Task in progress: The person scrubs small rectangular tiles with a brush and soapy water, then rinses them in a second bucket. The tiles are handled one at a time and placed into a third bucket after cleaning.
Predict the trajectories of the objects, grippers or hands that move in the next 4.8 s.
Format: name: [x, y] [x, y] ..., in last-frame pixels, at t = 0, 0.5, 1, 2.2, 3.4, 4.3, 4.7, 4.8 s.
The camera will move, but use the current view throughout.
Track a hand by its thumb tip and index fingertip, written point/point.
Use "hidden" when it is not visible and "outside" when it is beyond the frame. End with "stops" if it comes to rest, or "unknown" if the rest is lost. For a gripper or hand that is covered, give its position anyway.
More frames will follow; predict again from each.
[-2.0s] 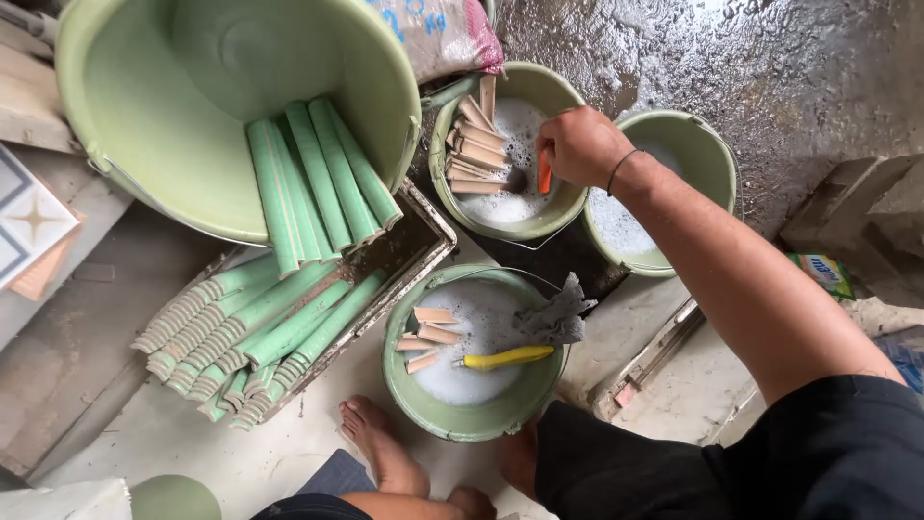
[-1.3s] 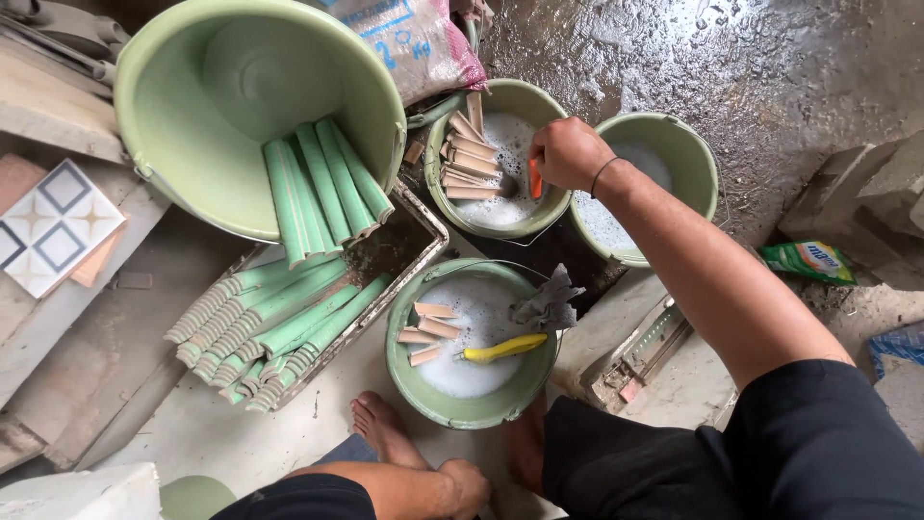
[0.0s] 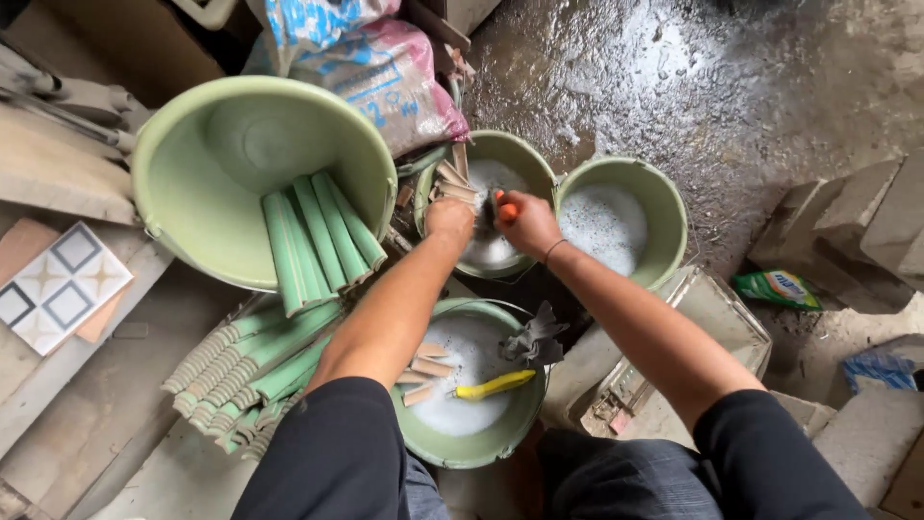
orange-handled paintbrush: [501, 207] [528, 205] [518, 211] [508, 179] [531, 216] [526, 216] [523, 221] [521, 205]
narrow tile trim piece with beige back: [459, 204] [468, 196] [465, 181] [475, 197] [474, 170] [474, 166] [474, 171] [486, 200]
left hand: [460, 212]/[454, 214] [476, 211]/[473, 205] [472, 190]/[472, 184] [484, 205]/[480, 205] [453, 148]/[455, 147] [458, 135]/[464, 135] [456, 136]/[462, 142] [461, 144]/[470, 148]
right hand: [496, 221]/[496, 201] [528, 211]/[526, 201] [516, 222]/[515, 220] [526, 182]/[512, 182] [530, 223]/[531, 221] [527, 224]/[528, 223] [528, 226]/[525, 226] [522, 216]/[521, 216]

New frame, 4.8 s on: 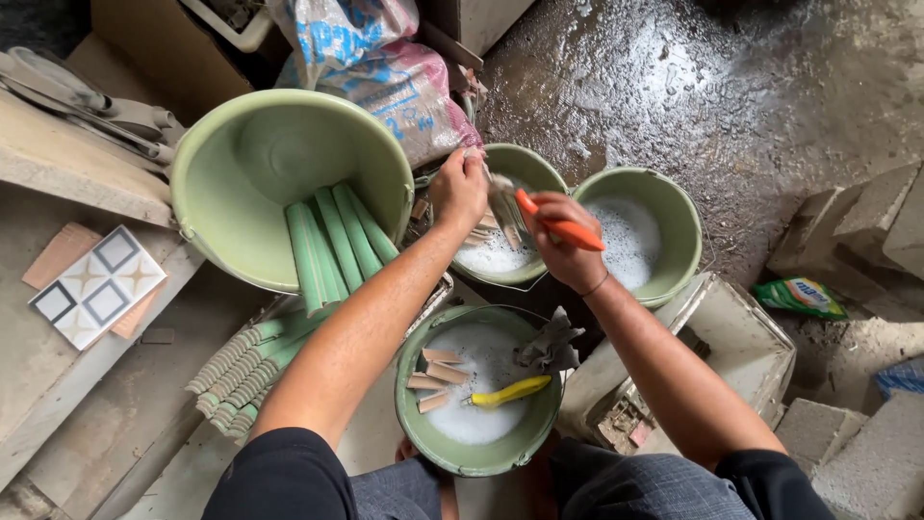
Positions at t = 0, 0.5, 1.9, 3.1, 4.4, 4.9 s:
orange-handled paintbrush: [534, 211] [538, 198] [553, 217] [566, 203] [573, 181] [574, 198]
narrow tile trim piece with beige back: [500, 208] [507, 208] [492, 164] [496, 167] [559, 175] [515, 187]
left hand: [476, 155]/[484, 160] [486, 155]/[493, 158] [499, 136]/[491, 136] [508, 177]/[496, 119] [503, 213]/[515, 182] [515, 198]/[519, 190]
right hand: [535, 222]/[534, 221] [535, 206]/[536, 208] [549, 218]/[553, 215] [568, 210]/[567, 214] [565, 174]/[576, 167] [557, 205]/[565, 194]

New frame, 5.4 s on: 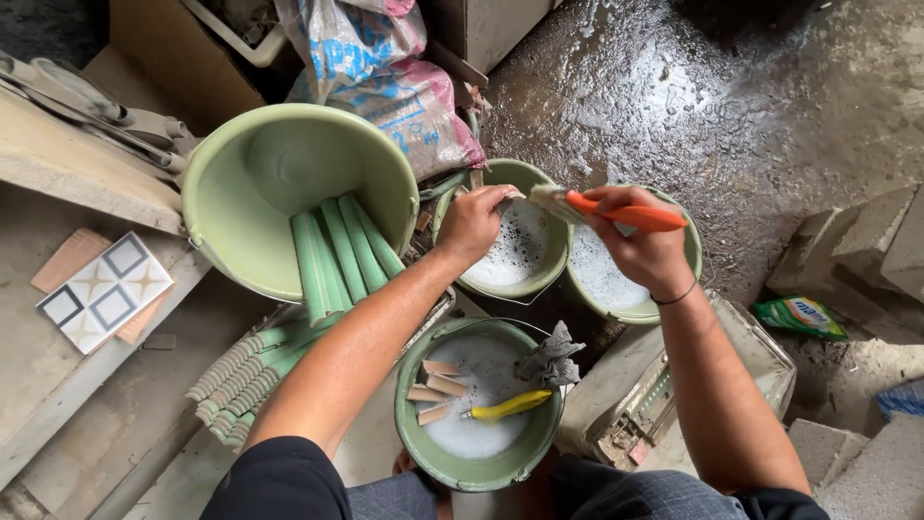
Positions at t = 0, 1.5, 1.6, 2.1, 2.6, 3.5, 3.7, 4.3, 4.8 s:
orange-handled paintbrush: [596, 209] [594, 202] [573, 203] [543, 214] [535, 247] [553, 238] [531, 236] [534, 220] [547, 214]
narrow tile trim piece with beige back: [510, 196] [510, 190] [505, 189] [496, 184] [490, 190] [481, 359] [462, 379] [446, 402] [443, 402]
left hand: [503, 201]/[512, 198] [510, 199]/[516, 193] [512, 198]/[518, 191] [479, 164]/[482, 174] [466, 161]/[466, 153] [470, 341]/[482, 329] [443, 367]/[452, 366] [422, 420]/[422, 412] [503, 254]/[498, 265]
right hand: [582, 213]/[596, 209] [574, 208]/[586, 211] [568, 208]/[579, 211] [538, 224]/[547, 229] [533, 250]/[536, 252] [550, 243]/[551, 244] [537, 240]/[533, 243] [534, 230]/[532, 221] [541, 211]/[542, 201]

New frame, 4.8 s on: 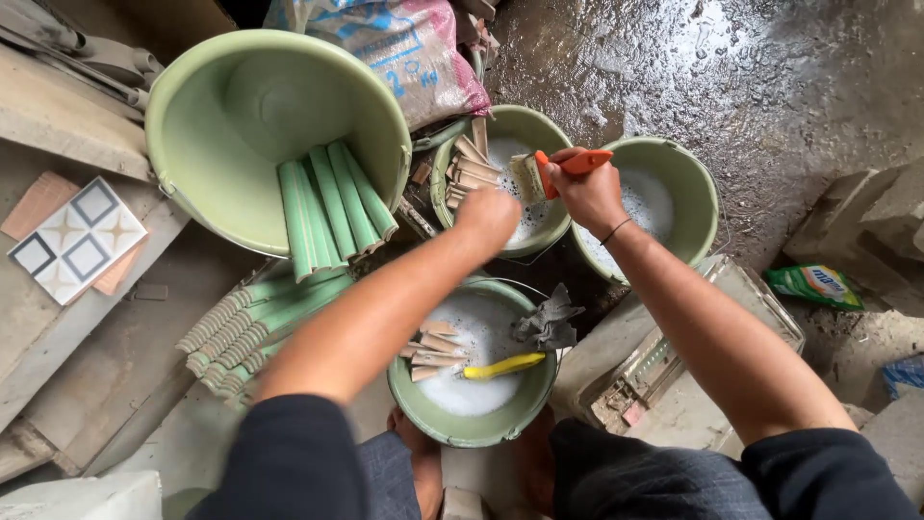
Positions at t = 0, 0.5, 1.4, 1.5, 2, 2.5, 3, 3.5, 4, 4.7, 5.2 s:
orange-handled paintbrush: [553, 170] [580, 194] [522, 192] [540, 180] [567, 166] [585, 159] [586, 163] [584, 162] [584, 160] [602, 160] [549, 152]
narrow green tile trim piece with beige back: hidden [480, 175] [502, 157] [498, 155] [518, 171] [514, 160] [512, 154] [515, 154] [516, 152] [518, 147] [515, 175]
left hand: [504, 213]/[499, 224] [475, 180]/[468, 177] [486, 150]/[483, 138] [486, 148]/[486, 135] [519, 165]/[520, 162] [520, 161]/[519, 158] [522, 157]/[520, 154] [522, 159]/[521, 156] [528, 159]/[527, 151] [528, 154]/[522, 154] [469, 125]/[482, 122]
right hand: [546, 167]/[549, 157] [578, 181]/[587, 175] [512, 190]/[513, 184] [530, 182]/[534, 174] [562, 174]/[570, 169] [574, 168]/[581, 164] [576, 172]/[583, 170] [579, 167]/[585, 166] [575, 168]/[581, 167] [580, 167]/[587, 167] [535, 165]/[541, 163]

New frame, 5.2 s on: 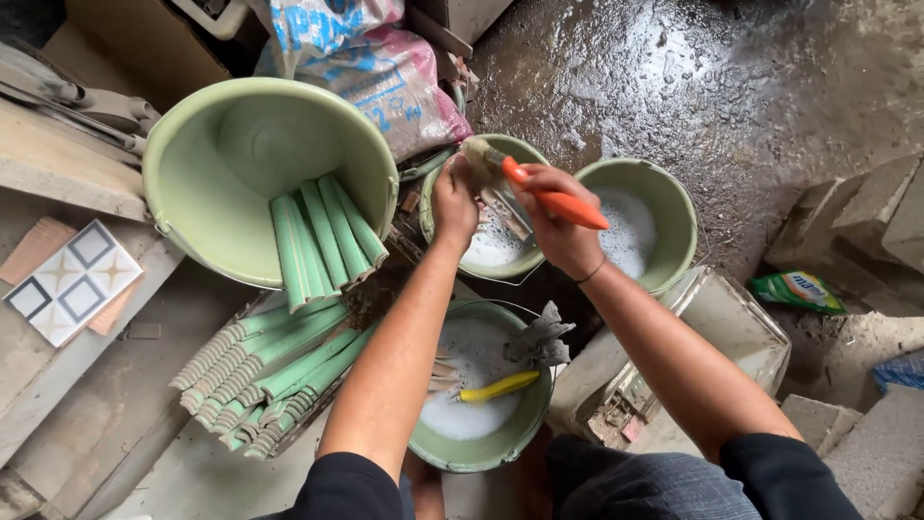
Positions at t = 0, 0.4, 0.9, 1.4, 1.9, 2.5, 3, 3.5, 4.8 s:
orange-handled paintbrush: [528, 182] [510, 206] [518, 204] [524, 213] [535, 221] [543, 224] [541, 225] stops
narrow green tile trim piece with beige back: [500, 204] [482, 200] [485, 196] [485, 188] [482, 179] [464, 167] [476, 171] [482, 179] [468, 170]
left hand: [453, 160]/[465, 157] [440, 153]/[456, 149] [454, 141]/[465, 141] [448, 139]/[464, 138] [441, 127]/[459, 127] [423, 119]/[439, 117] [437, 121]/[448, 120] [447, 124]/[463, 126] [423, 129]/[438, 123]
right hand: [516, 195]/[522, 192] [506, 214]/[508, 213] [514, 215]/[516, 213] [520, 222]/[523, 222] [530, 227]/[533, 229] [542, 230]/[543, 226] [535, 231]/[538, 232] [531, 225]/[534, 224] [532, 228]/[531, 226]

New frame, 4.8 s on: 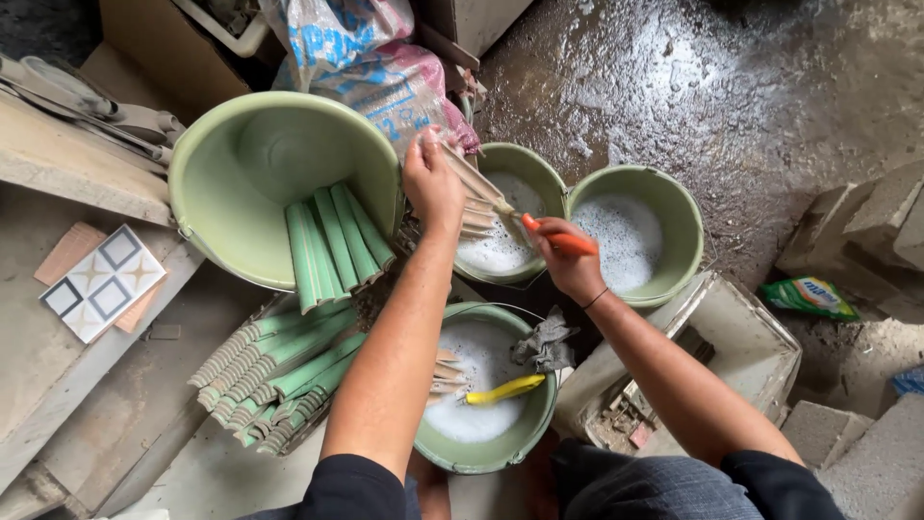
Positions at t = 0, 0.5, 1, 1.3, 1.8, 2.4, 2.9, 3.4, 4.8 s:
orange-handled paintbrush: [539, 228] [554, 213] [573, 197] [566, 212] [561, 218] [565, 220] [554, 209] [535, 242] [570, 209]
narrow green tile trim piece with beige back: [472, 178] [511, 188] [521, 205] [500, 203] [496, 197] [499, 190] [495, 183] [485, 192] [482, 193]
left hand: [428, 139]/[443, 133] [435, 175]/[437, 166] [520, 212]/[524, 203] [507, 208]/[511, 207] [505, 204]/[508, 206] [506, 195]/[507, 192] [508, 193]/[507, 189] [466, 165]/[466, 164] [428, 148]/[470, 140]
right hand: [536, 235]/[534, 232] [568, 199]/[572, 180] [557, 203]/[561, 190] [563, 216]/[561, 200] [554, 219]/[552, 215] [559, 225]/[557, 219] [551, 216]/[551, 212] [534, 247]/[535, 243] [555, 212]/[562, 203]

